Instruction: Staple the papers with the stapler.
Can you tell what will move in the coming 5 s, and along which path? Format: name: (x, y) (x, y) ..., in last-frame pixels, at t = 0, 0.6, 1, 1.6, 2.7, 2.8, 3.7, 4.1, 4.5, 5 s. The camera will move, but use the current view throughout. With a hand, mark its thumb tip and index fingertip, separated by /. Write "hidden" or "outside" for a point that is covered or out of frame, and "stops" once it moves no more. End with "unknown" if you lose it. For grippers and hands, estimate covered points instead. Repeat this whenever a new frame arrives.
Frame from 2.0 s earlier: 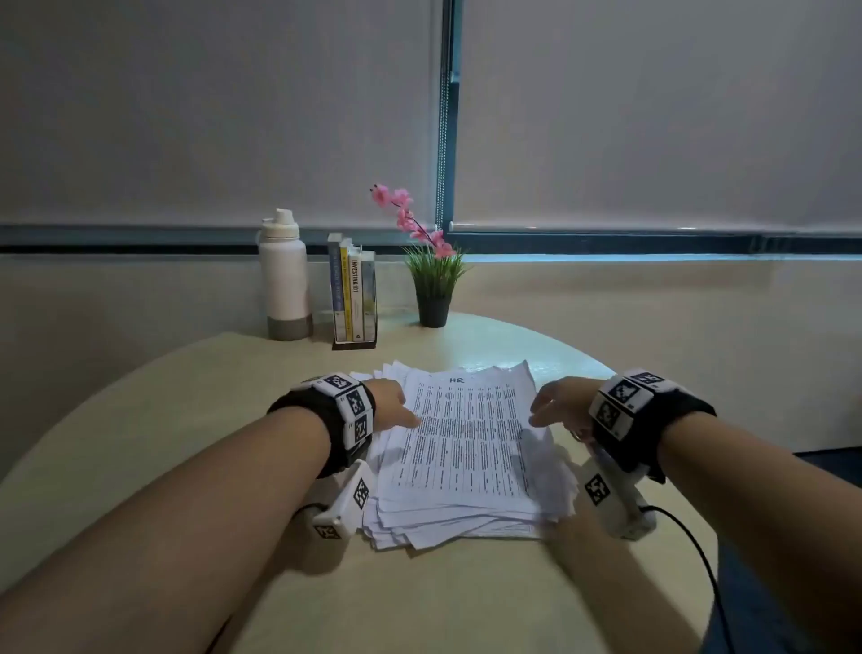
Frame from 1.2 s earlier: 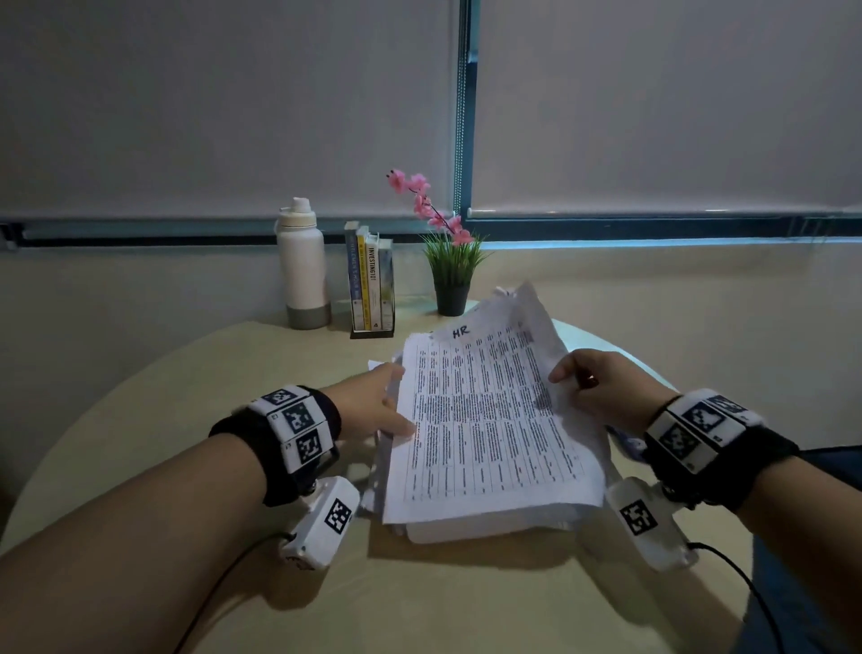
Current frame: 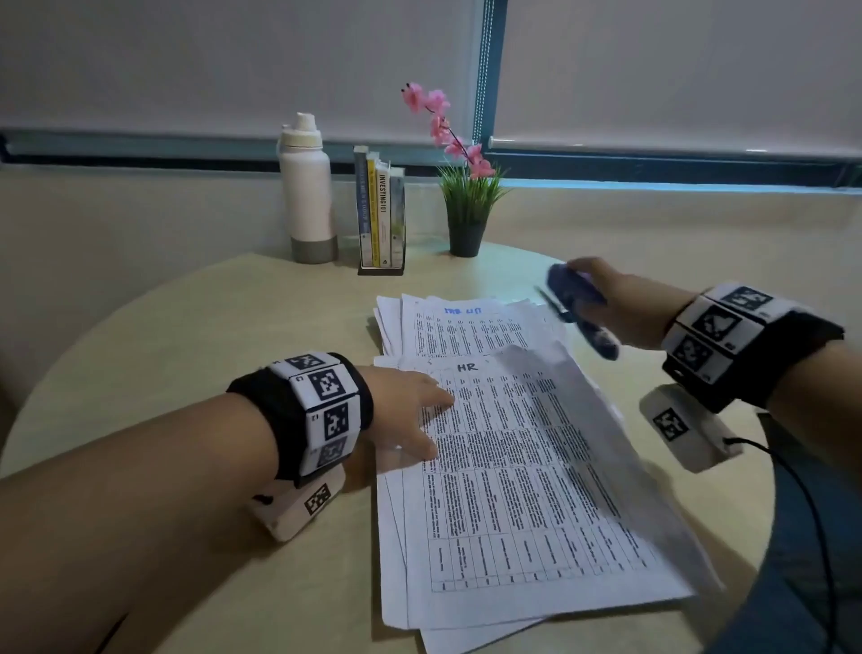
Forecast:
paper set labeled HR: (512, 467) (505, 480) (504, 481) (505, 481) (510, 483) (512, 485) (514, 484) (515, 481) (506, 475) (506, 475)
blue stapler: (579, 307) (484, 384) (464, 375) (451, 360) (540, 392) (540, 389) (511, 351) (528, 353) (531, 347) (501, 352)
left hand: (442, 449)/(455, 393) (459, 483)/(448, 398) (456, 483)/(453, 391) (456, 483)/(447, 403) (501, 476)/(501, 396) (501, 478)/(504, 393) (500, 474)/(502, 397) (500, 473)/(504, 388) (516, 389)/(470, 373) (481, 381)/(489, 363)
right hand: (579, 301)/(566, 285) (493, 381)/(475, 361) (487, 383)/(471, 359) (468, 384)/(462, 354) (545, 390)/(536, 367) (548, 392)/(539, 371) (522, 375)/(519, 345) (524, 353)/(525, 328) (535, 349)/(529, 307) (509, 377)/(493, 318)

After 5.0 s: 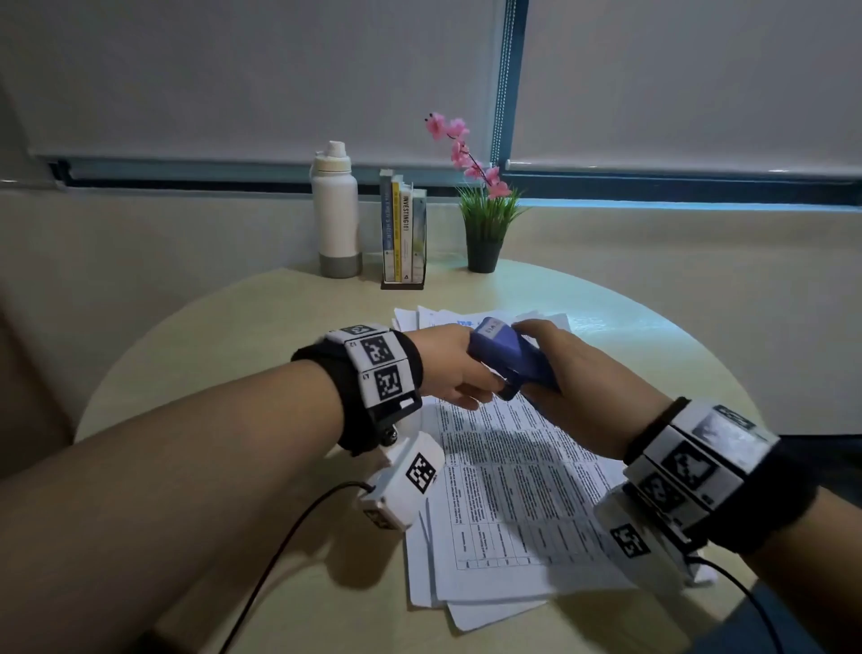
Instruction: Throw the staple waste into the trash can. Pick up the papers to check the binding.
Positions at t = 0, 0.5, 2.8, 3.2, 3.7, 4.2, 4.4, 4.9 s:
paper set labeled HR: (519, 483) (519, 483) (519, 483) (519, 483) (526, 449) (516, 367) (515, 327) (518, 253)
blue stapler: (515, 359) (513, 371) hidden (602, 391) (602, 398) (624, 322) (624, 294) (610, 256)
right hand: (522, 382)/(508, 329) (508, 398)/(521, 384) unknown

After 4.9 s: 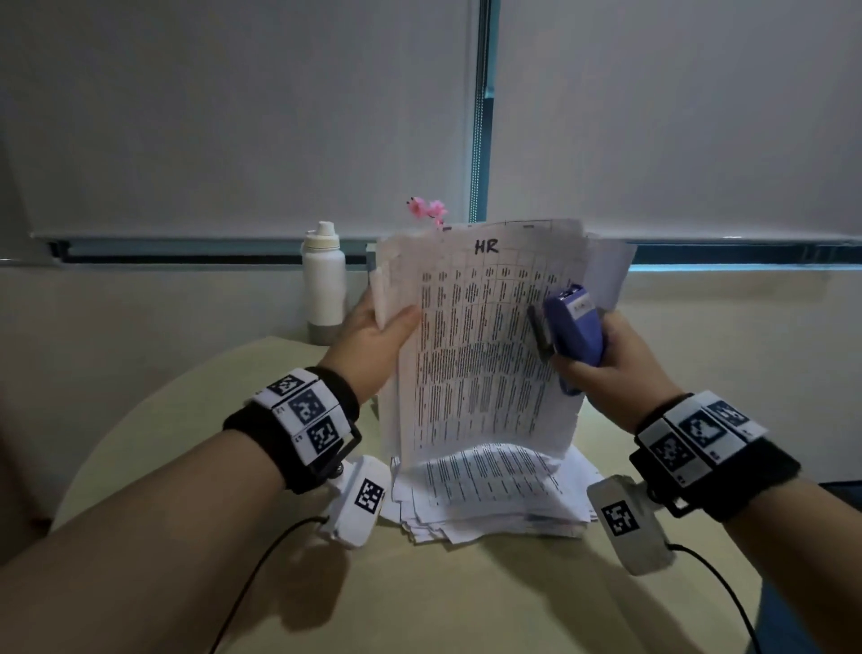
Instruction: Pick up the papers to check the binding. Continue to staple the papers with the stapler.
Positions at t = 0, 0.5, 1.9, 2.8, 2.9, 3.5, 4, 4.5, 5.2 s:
paper set labeled HR: (485, 348) (491, 366) (499, 421) (506, 427) (507, 427) (501, 419) (494, 441) (489, 532) (483, 563)
blue stapler: (572, 334) (573, 328) (592, 383) (607, 389) (606, 390) (599, 387) (607, 389) (509, 420) (508, 375)
left hand: (419, 308)/(419, 286) (438, 293)/(423, 265) (415, 265)/(414, 256) (391, 291)/(417, 287) (404, 294)/(422, 286) (414, 261)/(398, 214) (423, 280)/(436, 269) (461, 390)/(470, 390) (439, 443)/(432, 434)
right hand: (549, 357)/(560, 323) (542, 352)/(554, 319) (558, 414)/(565, 371) (582, 409)/(580, 389) (583, 412)/(579, 391) (571, 408)/(568, 378) (574, 411)/(578, 396) (501, 446)/(491, 422) (480, 352)/(485, 366)

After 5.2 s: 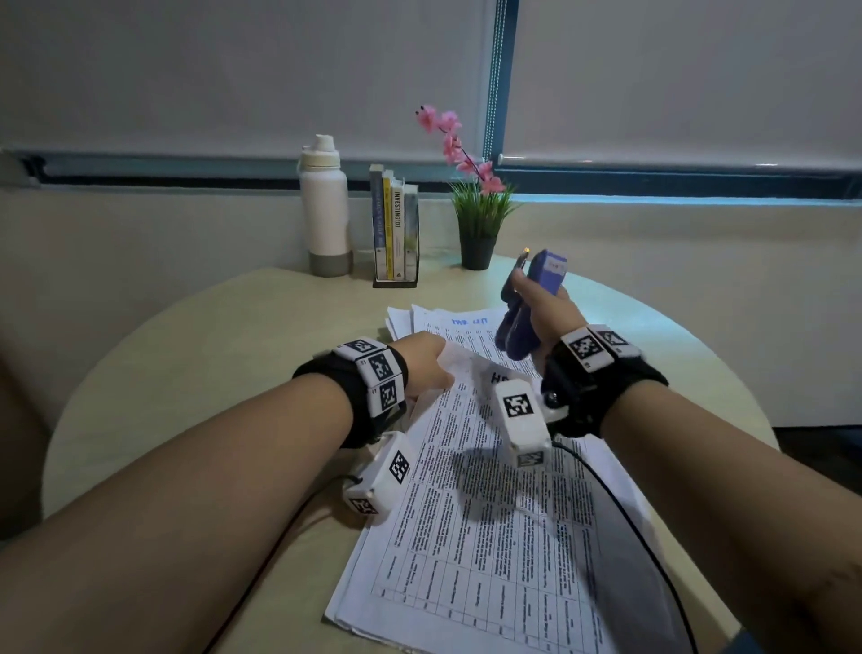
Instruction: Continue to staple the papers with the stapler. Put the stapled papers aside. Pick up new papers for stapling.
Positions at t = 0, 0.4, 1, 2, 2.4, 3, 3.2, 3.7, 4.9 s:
paper set labeled HR: (496, 492) (491, 503) (489, 507) (382, 429) (337, 412) (265, 386) (240, 376) stops
paper set with blue TASK LIST heading: (465, 330) (465, 330) (465, 330) (465, 330) (465, 330) (465, 330) (465, 330) (514, 432) (507, 478)
blue stapler: (529, 303) (487, 325) (475, 305) (636, 325) (631, 341) (624, 364) (622, 372) (572, 391) (463, 372)
left hand: (451, 375)/(443, 365) (456, 377)/(445, 371) (466, 380)/(455, 362) (333, 337)/(329, 283) unknown
right hand: (500, 277)/(505, 292) (468, 306)/(470, 318) (451, 282)/(459, 302) (612, 318)/(614, 320) unknown

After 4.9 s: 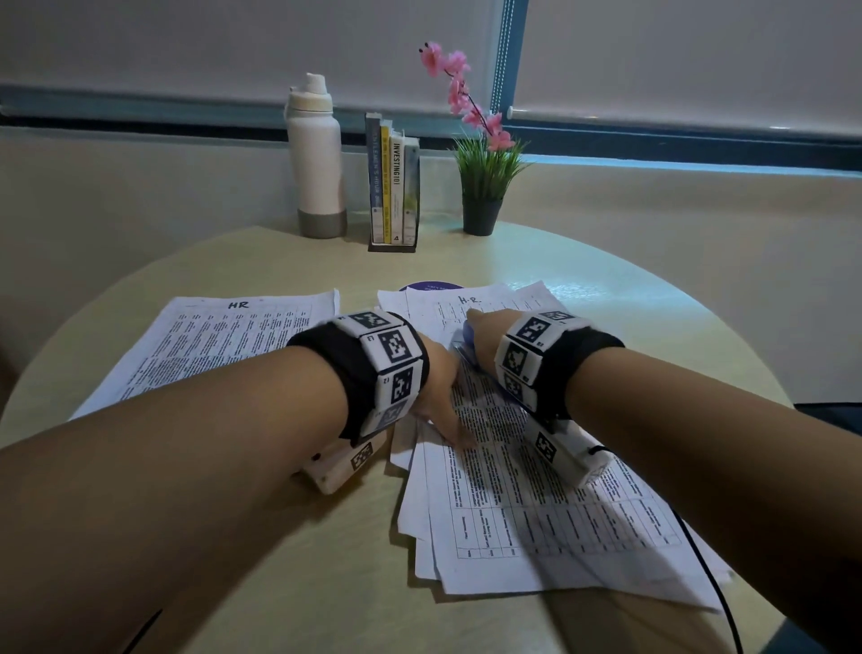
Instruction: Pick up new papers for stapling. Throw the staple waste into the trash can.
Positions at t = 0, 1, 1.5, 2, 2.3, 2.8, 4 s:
paper set with blue TASK LIST heading: (525, 465) (534, 446) (539, 453) (538, 454) (539, 456) (534, 444) (534, 444)
blue stapler: (469, 344) (586, 370) (568, 366) (551, 344) (555, 327) (597, 321) (560, 338)
left hand: (477, 440)/(455, 386) (478, 440)/(480, 370) (539, 460)/(540, 371) (539, 460)/(532, 370) (540, 458)/(538, 368) (554, 316)/(526, 314) (486, 323)/(482, 331)
right hand: (483, 372)/(470, 352) (584, 347)/(568, 331) (560, 356)/(560, 333) (552, 393)/(557, 353) (552, 329)/(550, 324) (589, 330)/(581, 291) (557, 365)/(546, 308)

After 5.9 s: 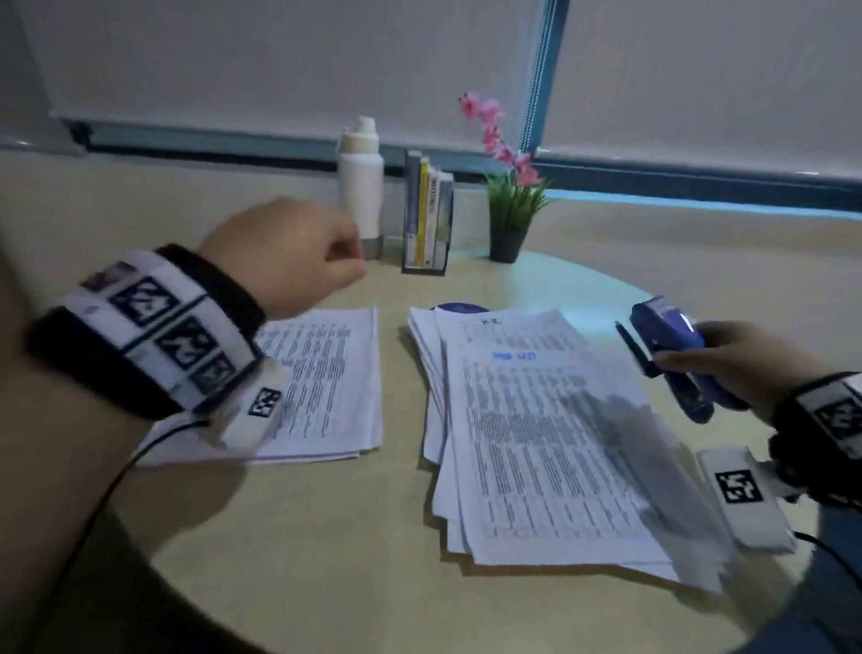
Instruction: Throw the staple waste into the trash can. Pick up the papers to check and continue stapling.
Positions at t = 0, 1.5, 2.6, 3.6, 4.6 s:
paper set with blue TASK LIST heading: (550, 442) (554, 382) (563, 266) (565, 281) (562, 284)
blue stapler: hidden (661, 306) (696, 244) (687, 262) (668, 260)

